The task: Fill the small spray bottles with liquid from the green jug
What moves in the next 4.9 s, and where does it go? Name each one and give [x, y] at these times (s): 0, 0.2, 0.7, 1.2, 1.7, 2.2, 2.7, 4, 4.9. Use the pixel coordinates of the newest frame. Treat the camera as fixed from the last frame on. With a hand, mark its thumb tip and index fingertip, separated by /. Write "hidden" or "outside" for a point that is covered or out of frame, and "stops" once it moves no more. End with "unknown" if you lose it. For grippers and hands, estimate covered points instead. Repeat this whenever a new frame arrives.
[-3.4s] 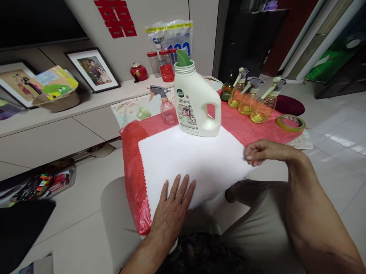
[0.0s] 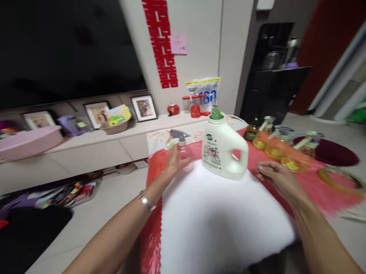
pink translucent spray bottle body: [185, 156] [185, 176] [200, 193] [203, 193] [208, 201] [207, 198] [205, 197] [193, 190] [194, 188]
gray spray head with peach trigger: [178, 135] [177, 153] [193, 171] [198, 171] [205, 180] [205, 178] [207, 176] [232, 180] [231, 198]
left hand: [190, 157]/[183, 147] [193, 178]/[184, 165] [208, 199]/[197, 179] [212, 202]/[195, 177] [217, 205]/[214, 183] [219, 210]/[200, 181] [213, 204]/[199, 179] [203, 198]/[184, 177] [202, 195]/[184, 175]
right hand: [255, 167]/[256, 166] [255, 162]/[254, 164] [257, 168]/[259, 166] [227, 181]/[228, 176] [204, 189]/[210, 161] [205, 187]/[212, 153] [203, 189]/[208, 154] [230, 183]/[234, 183] [240, 188]/[239, 185]

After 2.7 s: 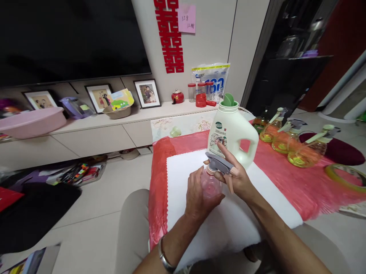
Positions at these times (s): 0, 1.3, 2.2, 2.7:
pink translucent spray bottle body: [210, 183] [199, 176] [200, 174] [202, 172]
gray spray head with peach trigger: [218, 163] [242, 168] [236, 186] [235, 186]
left hand: [218, 190]/[205, 166] [208, 184]/[190, 164] [207, 182]/[191, 162] [209, 181]/[192, 163]
right hand: [213, 175]/[217, 143] [238, 172]/[240, 172] [245, 178]/[244, 175] [246, 154]/[248, 146]

